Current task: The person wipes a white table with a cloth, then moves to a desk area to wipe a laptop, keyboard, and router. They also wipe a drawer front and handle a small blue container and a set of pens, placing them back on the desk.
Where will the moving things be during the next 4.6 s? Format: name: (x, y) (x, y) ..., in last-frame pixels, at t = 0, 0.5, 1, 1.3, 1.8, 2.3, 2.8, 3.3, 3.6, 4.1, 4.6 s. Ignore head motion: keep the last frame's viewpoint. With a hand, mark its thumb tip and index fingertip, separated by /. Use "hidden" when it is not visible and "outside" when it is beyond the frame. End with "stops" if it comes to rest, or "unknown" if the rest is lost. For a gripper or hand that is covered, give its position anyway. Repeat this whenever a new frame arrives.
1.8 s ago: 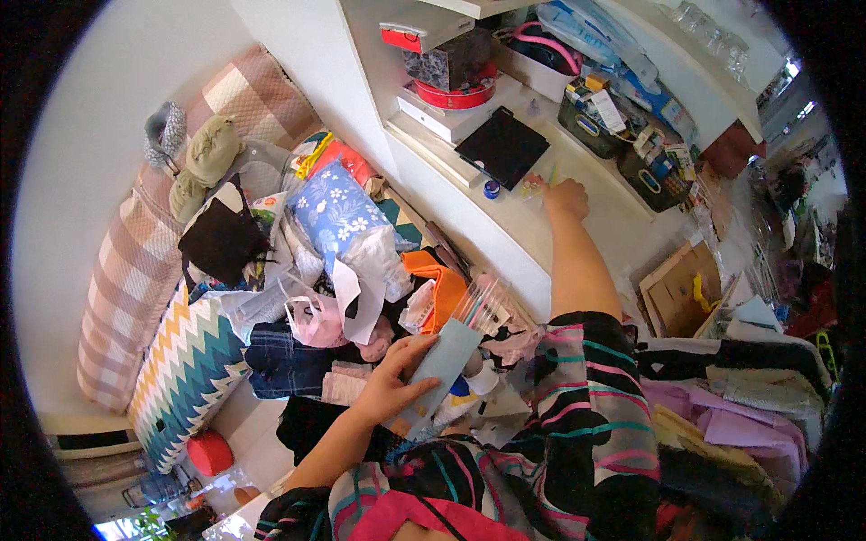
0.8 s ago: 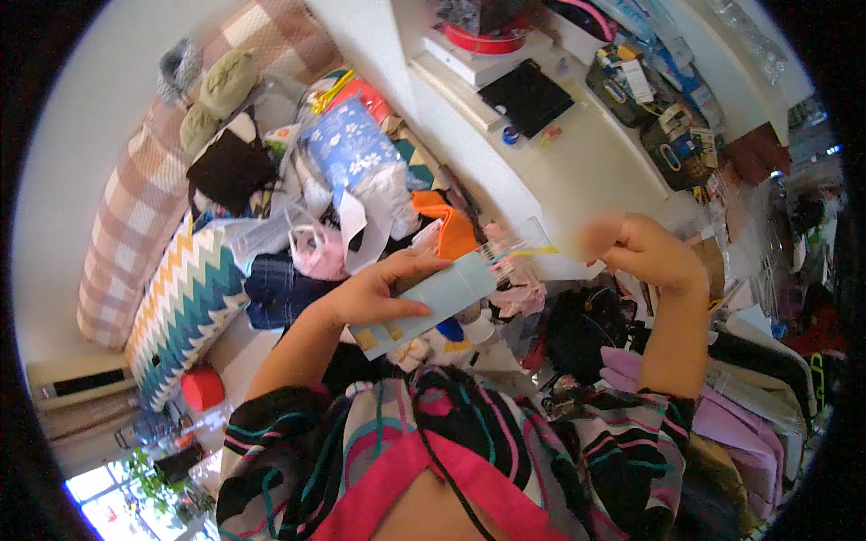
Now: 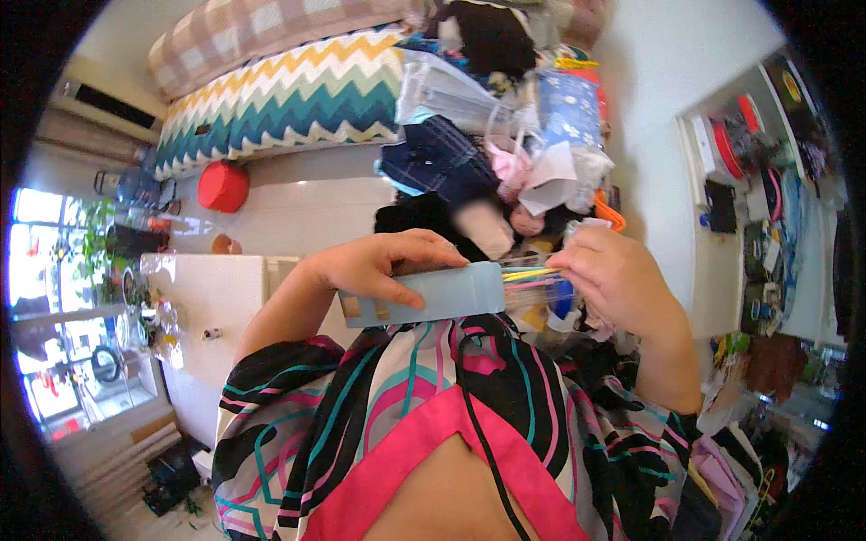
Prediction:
light blue pen box: (422, 295) (275, 324) (285, 325) (300, 328) (307, 324) (322, 325) (324, 322) (331, 316) (344, 310) (356, 294) (376, 265)
thin yellow pen: (528, 275) (323, 299) (351, 296) (349, 313) hidden hidden hidden hidden hidden hidden hidden
clear plastic tray of colored pens: (532, 285) (346, 293) (359, 286) (374, 291) (376, 278) (394, 279) (393, 276) (397, 268) (410, 252) hidden hidden
left hand: (420, 311)/(463, 266) (275, 337)/(295, 289) (284, 341)/(305, 287) (299, 341)/(317, 290) (307, 340)/(324, 286) (320, 340)/(338, 285) (323, 338)/(339, 285) (329, 333)/(347, 277) (344, 325)/(360, 264) (361, 304)/(372, 242) (375, 264)/(380, 213)
right hand: (571, 276)/(563, 265) (362, 287)/(332, 271) (402, 301)/(377, 282) (383, 320)/(360, 305) (415, 302)/(427, 237) (410, 305)/(429, 244) (393, 305)/(409, 244) (401, 293)/(415, 235) (421, 255)/(426, 211) (398, 257)/(394, 229) (414, 211)/(413, 206)

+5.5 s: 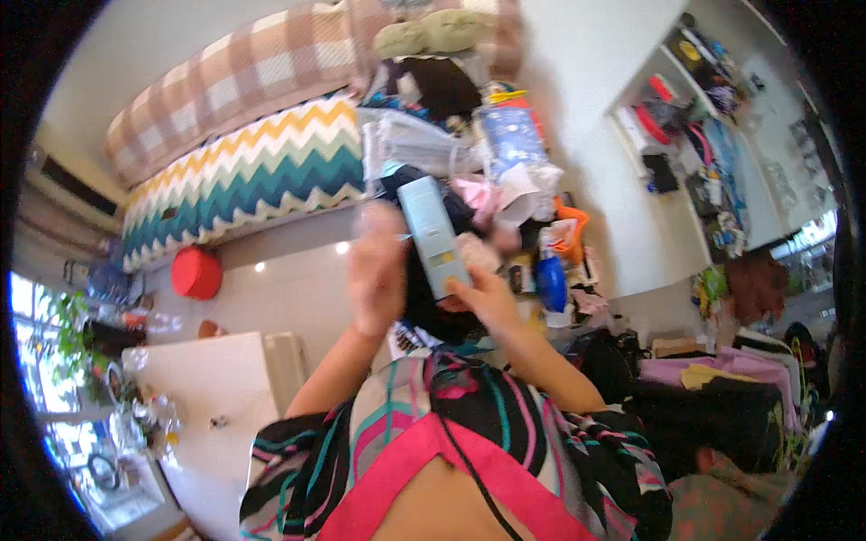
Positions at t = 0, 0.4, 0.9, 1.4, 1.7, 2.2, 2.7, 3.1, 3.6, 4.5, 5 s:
light blue pen box: (434, 237) (406, 264) (381, 261) (344, 273) (342, 278) (330, 271) (339, 267) (370, 274) (370, 264) (360, 311) (367, 333)
pinkish-brown cloth: (379, 223) (390, 199) (313, 202) (358, 325) (354, 312) (349, 288) (356, 295) (351, 291) (388, 285) (405, 287) (406, 302)
left hand: (402, 266)/(399, 246) (404, 264)/(426, 239) (303, 224)/(303, 196) (345, 271)/(371, 262) (333, 271)/(356, 262) (338, 275)/(354, 270) (347, 272)/(359, 266) (379, 296)/(376, 273) (373, 294)/(345, 247) (362, 278)/(349, 248) (361, 284)/(354, 277)
right hand: (450, 283)/(446, 277) (434, 302)/(427, 285) (416, 309)/(410, 296) (391, 317)/(390, 288) (368, 316)/(376, 259) (370, 303)/(356, 282) (381, 309)/(366, 292) (382, 297)/(367, 275) (378, 272)/(380, 248) (388, 285)/(397, 254) (390, 288)/(388, 266)

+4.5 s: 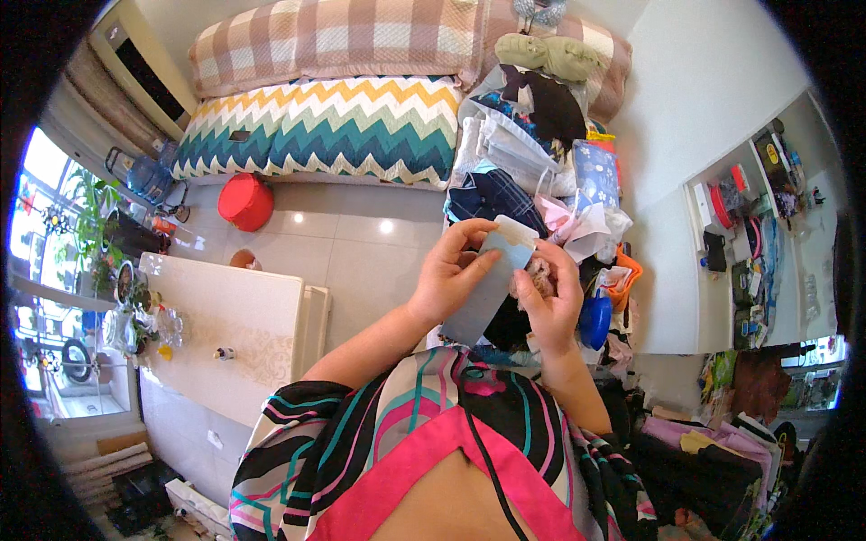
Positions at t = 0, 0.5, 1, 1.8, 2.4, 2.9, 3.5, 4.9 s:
light blue pen box: (484, 287) (477, 310) (469, 331) (468, 336) (469, 338) (470, 336) (471, 331) (626, 267)
pinkish-brown cloth: (536, 277) (523, 292) (513, 312) (511, 317) (516, 321) (521, 313) (521, 299) (623, 320)
left hand: (495, 258)/(492, 226) (485, 262)/(480, 255) (477, 279)/(474, 272) (473, 282)/(477, 277) (476, 283)/(480, 283) (477, 285)/(480, 284) (480, 286)/(481, 283) (630, 233)/(630, 224)
right hand: (521, 271)/(538, 247) (513, 275)/(516, 255) (509, 285)/(502, 275) (505, 293)/(504, 287) (505, 289)/(506, 292) (503, 290)/(507, 292) (502, 287)/(506, 291) (621, 309)/(622, 298)

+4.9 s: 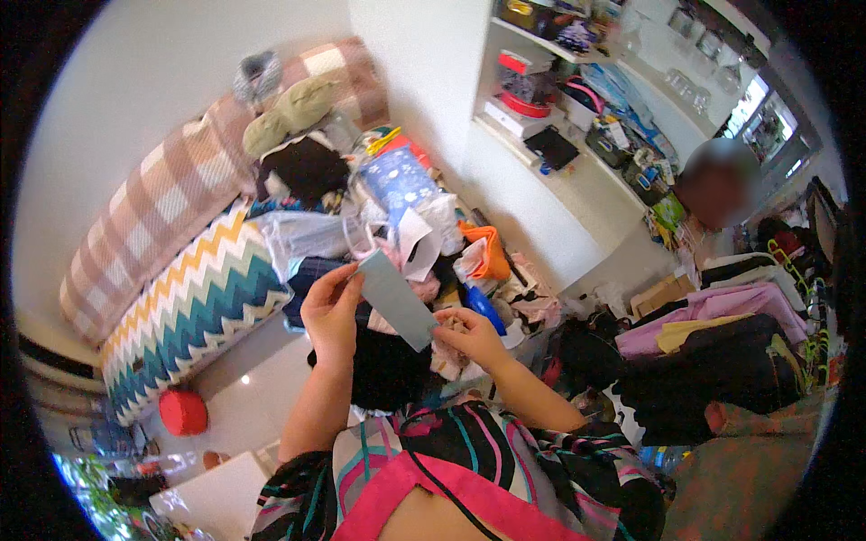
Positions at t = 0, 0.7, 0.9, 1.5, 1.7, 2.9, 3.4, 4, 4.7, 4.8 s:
light blue pen box: (396, 300) (649, 142) (662, 133) hidden hidden hidden hidden hidden hidden hidden
pinkish-brown cloth: (451, 338) (643, 172) (653, 164) (454, 276) (382, 340) (227, 493) (258, 502) outside outside outside
left hand: (357, 278)/(354, 267) (453, 251)/(448, 244) (443, 256)/(439, 250) (448, 301)/(437, 281) (373, 357)/(367, 347) outside (286, 534)/(282, 536) outside outside outside
right hand: (436, 333)/(434, 317) (652, 161)/(647, 163) (655, 149)/(649, 151) (458, 270)/(440, 261) (388, 346)/(373, 320) (231, 497)/(229, 494) (265, 503)/(243, 491) outside outside outside

